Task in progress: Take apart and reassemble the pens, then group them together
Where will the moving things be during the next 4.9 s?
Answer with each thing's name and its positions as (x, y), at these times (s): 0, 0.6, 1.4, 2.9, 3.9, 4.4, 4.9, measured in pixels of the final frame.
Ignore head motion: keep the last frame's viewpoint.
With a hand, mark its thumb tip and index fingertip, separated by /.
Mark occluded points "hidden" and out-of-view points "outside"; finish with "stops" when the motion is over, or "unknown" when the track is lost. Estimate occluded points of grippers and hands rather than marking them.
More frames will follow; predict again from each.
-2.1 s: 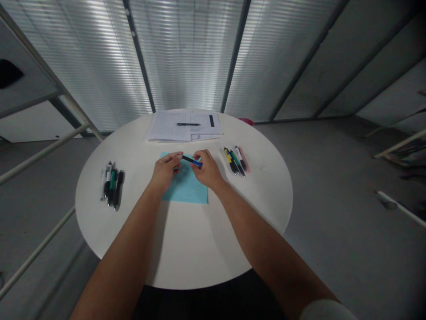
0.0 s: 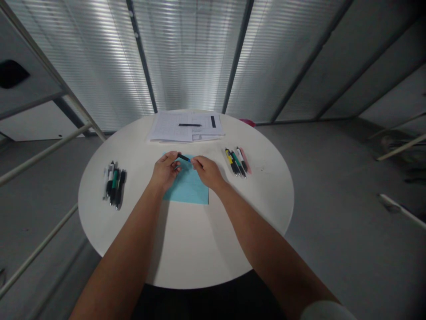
blue pen with black grip: (190, 160) (190, 160) (189, 159) (215, 162) (213, 160) (212, 159) hidden
right hand: (192, 161)/(191, 165) (192, 162)/(191, 164) (191, 163)/(192, 164) (229, 140)/(222, 152) unknown

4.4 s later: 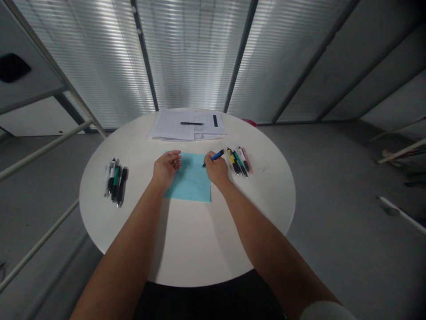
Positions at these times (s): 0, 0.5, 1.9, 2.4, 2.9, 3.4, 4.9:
blue pen with black grip: (214, 158) hidden (213, 162) (215, 156) hidden hidden (228, 160)
left hand: (177, 158)/(179, 153) (177, 158)/(179, 153) (177, 158)/(179, 153) (177, 158)/(179, 154) (178, 158)/(179, 153) (178, 158)/(179, 153) (157, 164)/(158, 163)

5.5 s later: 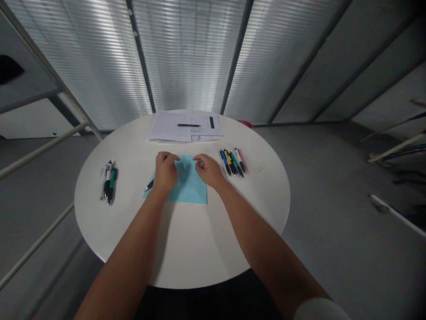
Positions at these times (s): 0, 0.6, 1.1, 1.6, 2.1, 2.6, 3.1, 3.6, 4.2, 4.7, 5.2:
black pen barrel: (156, 180) (177, 172) (191, 154) stops
small silver pen tip cone: (145, 190) (159, 183) (172, 157) hidden hidden hidden hidden hidden hidden hidden hidden
left hand: (172, 164)/(180, 160) (190, 166)/(194, 163) (173, 156)/(173, 157) (173, 157)/(172, 154) stops
right hand: (199, 166)/(192, 161) (192, 161)/(191, 165) (207, 148)/(206, 152) (209, 148)/(207, 151) (207, 150)/(206, 152) (207, 151)/(207, 152) (207, 154)/(206, 152) (207, 154)/(206, 153) stops

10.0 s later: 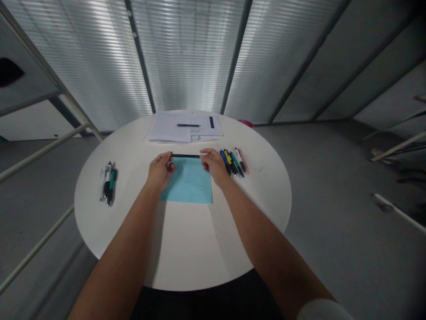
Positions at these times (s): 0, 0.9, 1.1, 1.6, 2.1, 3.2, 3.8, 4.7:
black pen barrel: (188, 156) (189, 160) (189, 159) (200, 146) (198, 143) (193, 147) (187, 157) (191, 155)
left hand: (172, 153)/(171, 155) (173, 153)/(171, 154) (172, 154)/(172, 154) (172, 155)/(171, 157) (180, 163)/(180, 164) (178, 166)/(181, 163) (172, 152)/(174, 153) (177, 155)/(176, 152)
right hand: (201, 154)/(201, 154) (202, 151)/(199, 157) (201, 150)/(200, 157) (211, 145)/(207, 152) (205, 149)/(203, 153) (202, 152)/(200, 155) (196, 157)/(195, 161) (205, 148)/(201, 154)

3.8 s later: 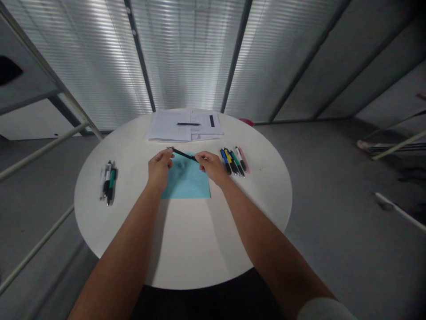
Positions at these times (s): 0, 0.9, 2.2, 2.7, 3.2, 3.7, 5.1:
black pen barrel: (187, 156) (191, 153) (198, 150) (210, 149) (205, 153) (210, 150) (202, 157)
thin pen refill: hidden hidden hidden (172, 148) (176, 151) (176, 152) (182, 156)
left hand: (172, 151)/(174, 152) (177, 154)/(176, 150) (178, 153)/(176, 153) (165, 149)/(162, 151) (168, 151)/(165, 153) (168, 151)/(165, 152) (176, 153)/(174, 154)
right hand: (196, 156)/(195, 160) (205, 146)/(201, 153) (205, 147)/(203, 154) (215, 143)/(211, 150) (205, 149)/(206, 155) (211, 147)/(211, 153) (204, 162)/(199, 154)

